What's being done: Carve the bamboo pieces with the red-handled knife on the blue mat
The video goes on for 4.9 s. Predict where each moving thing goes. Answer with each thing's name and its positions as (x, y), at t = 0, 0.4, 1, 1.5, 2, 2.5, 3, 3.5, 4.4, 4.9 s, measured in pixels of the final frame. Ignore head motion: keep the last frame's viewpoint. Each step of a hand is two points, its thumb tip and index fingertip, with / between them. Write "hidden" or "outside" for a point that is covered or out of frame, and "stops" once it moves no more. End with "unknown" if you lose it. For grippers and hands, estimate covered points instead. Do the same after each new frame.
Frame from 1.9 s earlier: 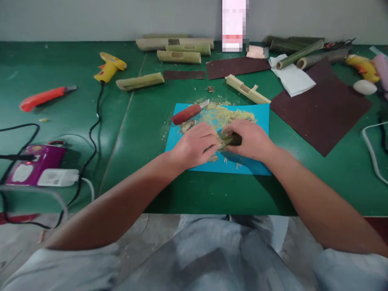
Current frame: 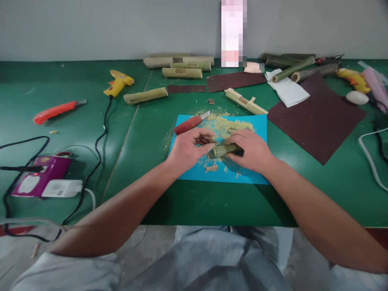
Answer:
short green bamboo tube: (226, 149) (227, 149) (228, 152) (228, 155) stops
small folded piece of dark sandpaper: (206, 141) (208, 144) (207, 147) (208, 149) (209, 150) (208, 147) (212, 150) (210, 152) (216, 148) (208, 153)
left hand: (215, 145)/(214, 137) (214, 146)/(213, 144) (219, 152)/(216, 149) (220, 155)/(216, 153) (220, 157)/(216, 154) (221, 153)/(217, 149) (221, 156)/(220, 154) stops
right hand: (227, 154)/(227, 147) (228, 154)/(227, 147) (229, 157)/(228, 151) (229, 159)/(229, 155) stops

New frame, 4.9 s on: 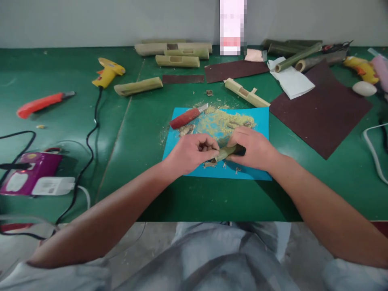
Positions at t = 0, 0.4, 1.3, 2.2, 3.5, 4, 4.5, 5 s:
short green bamboo tube: (229, 151) (229, 148) (228, 148) (233, 146) (231, 145) (235, 145) (229, 146) (230, 143)
small folded piece of dark sandpaper: (207, 147) (211, 143) (207, 149) (217, 148) (216, 155) (221, 153) (208, 158) (214, 152)

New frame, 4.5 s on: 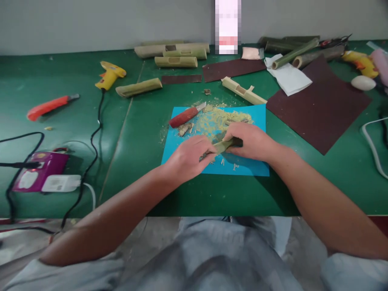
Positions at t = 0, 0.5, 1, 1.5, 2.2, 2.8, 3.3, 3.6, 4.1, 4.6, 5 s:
small folded piece of dark sandpaper: (206, 155) (211, 149) (214, 148) (204, 154) (197, 136) (200, 129) (205, 138) (204, 141) (202, 132) stops
left hand: (218, 151)/(216, 154) (219, 149)/(217, 153) (219, 149)/(218, 152) (217, 150)/(214, 153) (212, 140)/(208, 137) (211, 134)/(209, 130) (214, 140)/(214, 139) (215, 144)/(215, 142) (210, 133)/(215, 129) (212, 135)/(211, 126) (211, 132)/(211, 126)

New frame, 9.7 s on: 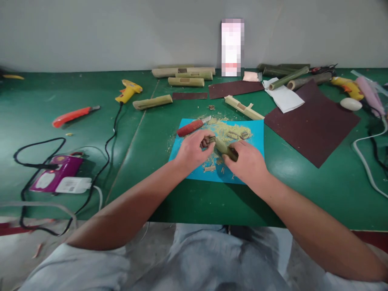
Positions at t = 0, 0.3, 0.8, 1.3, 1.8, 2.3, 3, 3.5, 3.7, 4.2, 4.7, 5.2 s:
left hand: (212, 144)/(213, 137) (212, 141)/(212, 137) (212, 139)/(212, 143) (214, 141)/(213, 146) (211, 138)/(211, 142) (214, 142)/(212, 147) stops

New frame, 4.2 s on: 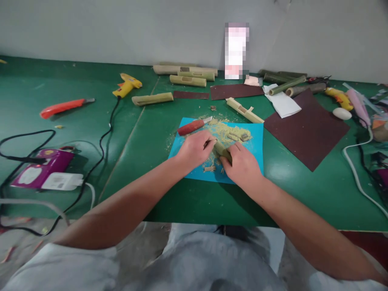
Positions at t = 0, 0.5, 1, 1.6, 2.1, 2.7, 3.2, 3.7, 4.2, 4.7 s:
small folded piece of dark sandpaper: (207, 143) (209, 142) (205, 143) (205, 143) (205, 145) (204, 144) (204, 145) (202, 137) (205, 138) (206, 139)
left hand: (214, 140)/(211, 146) (213, 140)/(210, 146) (212, 141)/(210, 146) (212, 140)/(208, 147) (212, 140)/(208, 146) (211, 140)/(207, 147) (211, 141)/(207, 148) (209, 136)/(209, 137) (213, 137)/(213, 137) (214, 139)/(213, 141)
right hand: (224, 156)/(226, 156) (225, 157)/(225, 156) (224, 157)/(225, 157) (224, 157)/(224, 157) (223, 155)/(226, 157) (223, 157)/(225, 157) (223, 155)/(226, 157) (227, 153)/(230, 150) (230, 150)/(229, 148) (225, 152)/(229, 152)

